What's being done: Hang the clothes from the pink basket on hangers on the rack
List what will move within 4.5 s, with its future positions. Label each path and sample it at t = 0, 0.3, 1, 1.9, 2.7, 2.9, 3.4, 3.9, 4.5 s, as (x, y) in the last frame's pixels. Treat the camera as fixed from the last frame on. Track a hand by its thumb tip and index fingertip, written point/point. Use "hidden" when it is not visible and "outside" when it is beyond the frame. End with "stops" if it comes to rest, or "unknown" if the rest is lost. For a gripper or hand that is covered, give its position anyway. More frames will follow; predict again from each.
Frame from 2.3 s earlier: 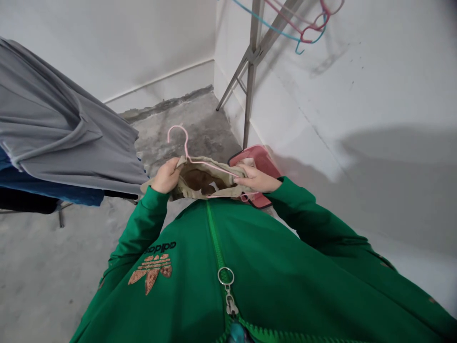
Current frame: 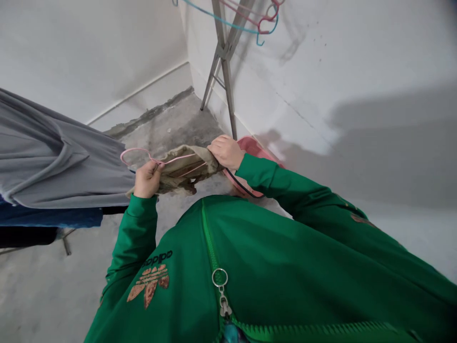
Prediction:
khaki shirt: (186, 169) (188, 171) (194, 169) (189, 166) (189, 167) (190, 164) (188, 159) (185, 158) (180, 154)
light pink hanger: (168, 164) (167, 164) (185, 140) (178, 138) (179, 137) (187, 124) (176, 132) (178, 126) (163, 112)
left hand: (163, 164)/(164, 168) (156, 171)/(160, 165) (137, 179)/(133, 168) (143, 180)/(139, 169) (147, 171)/(152, 171) (136, 170)/(140, 171) (154, 157)/(147, 144) (154, 143)/(157, 134) (141, 138)/(145, 132)
right hand: (208, 152)/(205, 154) (204, 152)/(201, 154) (223, 133)/(221, 138) (221, 128)/(219, 135) (207, 121)/(206, 129) (215, 115)/(212, 124) (205, 124)/(205, 132) (207, 119)/(206, 129) (204, 133)/(207, 134)

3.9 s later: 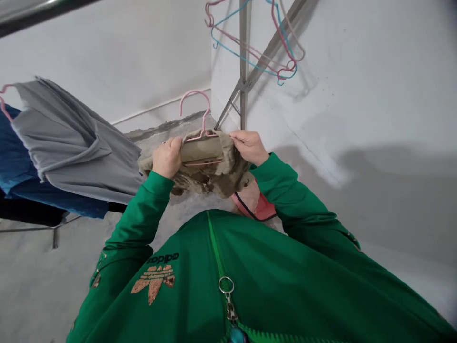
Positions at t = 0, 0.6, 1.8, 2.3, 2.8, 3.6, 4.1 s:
khaki shirt: (203, 166) (196, 163) (179, 160) (181, 165) (194, 169) (218, 158) (194, 146)
light pink hanger: (203, 137) (191, 124) (157, 130) (155, 134) (175, 138) (202, 111) (115, 80)
left hand: (178, 148)/(182, 141) (169, 142)/(172, 138) (136, 141)/(136, 134) (135, 147)/(139, 138) (154, 148)/(152, 134) (147, 172)/(148, 166) (165, 205)/(166, 200)
right hand: (230, 136)/(226, 144) (222, 148)/(224, 149) (250, 148)/(246, 145) (243, 144)/(240, 144) (232, 143)/(227, 144) (259, 118)/(253, 122) (189, 122)/(191, 118)

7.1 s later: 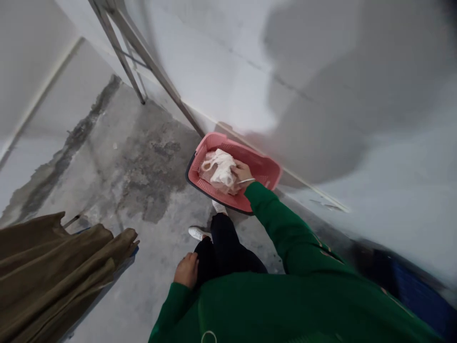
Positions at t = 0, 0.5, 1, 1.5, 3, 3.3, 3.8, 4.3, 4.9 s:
white lace top: (224, 180) (232, 252) hidden outside outside outside (144, 302) (135, 299) (126, 295)
left hand: (195, 260)/(199, 257) (157, 317)/(128, 248) unknown

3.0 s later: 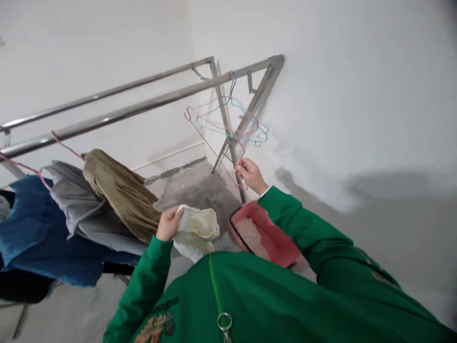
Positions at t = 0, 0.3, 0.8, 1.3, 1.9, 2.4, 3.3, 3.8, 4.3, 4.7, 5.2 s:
white lace top: (195, 230) (207, 222) (218, 221) (211, 222) (203, 223) (215, 228) (198, 233) (196, 230) (199, 231) (197, 224) (196, 225)
dark pink hanger: (223, 152) (211, 194) (223, 189) (243, 218) (223, 216) (230, 201) (201, 209) (202, 203) (209, 215) (207, 207) (203, 209)
left hand: (187, 207)/(188, 210) (205, 203)/(206, 204) (199, 203)/(199, 208) unknown
right hand: (235, 162)/(235, 164) (209, 209)/(209, 198) (224, 201)/(224, 197) (259, 219)/(247, 212) (230, 218)/(221, 214) (237, 217)/(232, 211) (238, 213)/(236, 209) (240, 224)/(238, 206) (243, 214)/(242, 204) (247, 213)/(242, 199) (234, 212)/(232, 211)

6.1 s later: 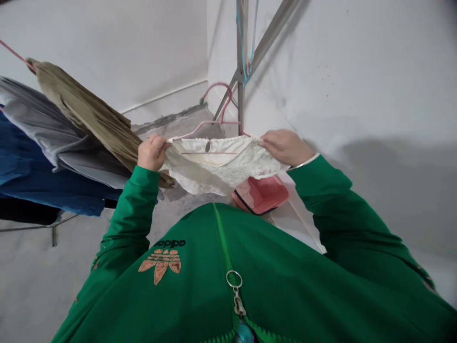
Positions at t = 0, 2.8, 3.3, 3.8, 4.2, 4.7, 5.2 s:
white lace top: (218, 166) (132, 96) stops
dark pink hanger: (218, 131) hidden hidden hidden (95, 41) stops
white textured towel: hidden (243, 185) (259, 181) (248, 175) (226, 163) (221, 169) (223, 173)
left hand: (168, 145)/(167, 146) (207, 230)/(207, 232) (213, 214)/(214, 218) (237, 170)/(244, 178) (192, 143)/(201, 136) (182, 155)/(190, 146) (185, 163)/(196, 158)
right hand: (259, 147)/(258, 149) (236, 188)/(234, 187) (262, 171)/(258, 173) unknown

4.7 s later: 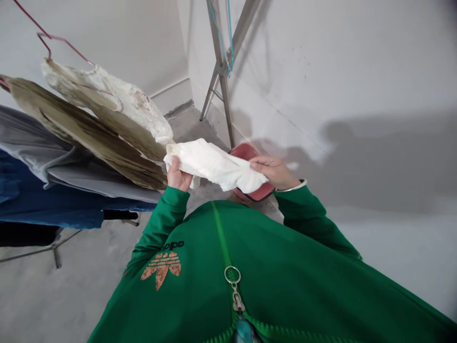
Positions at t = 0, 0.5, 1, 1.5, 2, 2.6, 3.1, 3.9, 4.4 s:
white textured towel: (214, 164) (216, 167) (212, 175) (216, 164) (200, 178) (196, 177) (218, 167) (238, 156) (211, 154)
left hand: (174, 155)/(181, 146) (179, 163)/(188, 157) (217, 203)/(225, 186) (196, 181)/(202, 172) (193, 157)/(204, 151) unknown
right hand: (248, 166)/(245, 167) (246, 163)/(242, 166) (217, 161)/(208, 158) (225, 142)/(219, 140) (184, 216)/(163, 206) (230, 154)/(230, 156) (256, 120)/(252, 132) (282, 110)/(290, 128) (242, 127)/(247, 136)

